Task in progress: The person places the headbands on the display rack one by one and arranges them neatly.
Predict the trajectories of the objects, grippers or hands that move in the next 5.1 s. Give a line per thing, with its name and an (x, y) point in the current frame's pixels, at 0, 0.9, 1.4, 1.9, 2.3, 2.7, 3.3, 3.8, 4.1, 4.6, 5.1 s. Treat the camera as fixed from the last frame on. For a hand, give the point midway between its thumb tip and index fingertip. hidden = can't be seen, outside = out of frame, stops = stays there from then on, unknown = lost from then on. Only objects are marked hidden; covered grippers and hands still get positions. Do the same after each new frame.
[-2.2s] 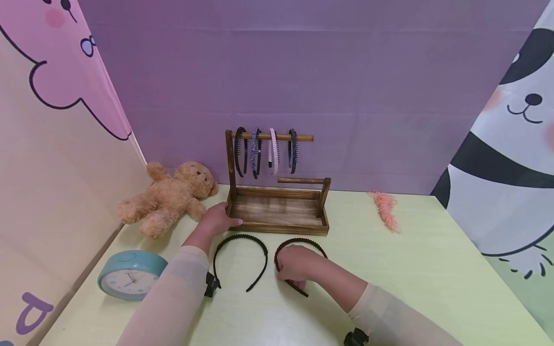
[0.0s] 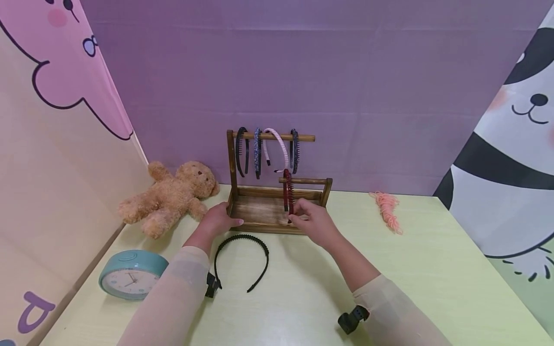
dark red toothed headband: (288, 194) (300, 191) (312, 191) (316, 192) stops
right hand: (300, 215) (311, 211) (323, 210) (327, 210) (328, 210) (327, 209) (329, 210) (327, 214) (329, 214) (343, 191) (299, 213)

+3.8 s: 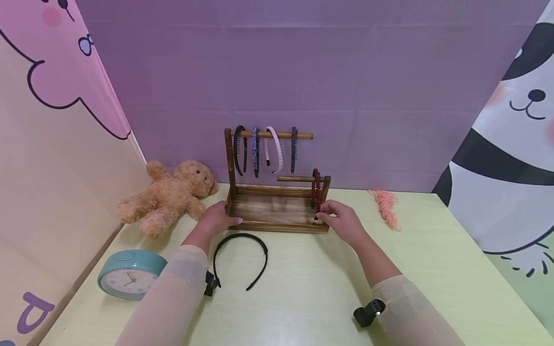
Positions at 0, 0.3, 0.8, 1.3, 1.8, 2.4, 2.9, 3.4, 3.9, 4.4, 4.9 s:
black ridged headband: (241, 259) (241, 259) (241, 259) (241, 259) (241, 258) (272, 260) (272, 259) (276, 256) (278, 247) (281, 220) (278, 194)
right hand: (326, 212) (328, 212) (342, 189) (298, 211) (265, 249) (278, 250) (262, 265) (268, 265) (283, 248) (292, 226) (295, 209)

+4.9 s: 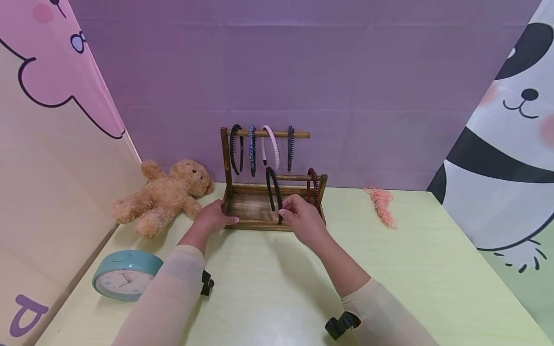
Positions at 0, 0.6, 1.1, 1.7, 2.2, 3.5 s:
black ridged headband: (274, 193) (285, 190) (290, 189) stops
right hand: (291, 209) (300, 204) stops

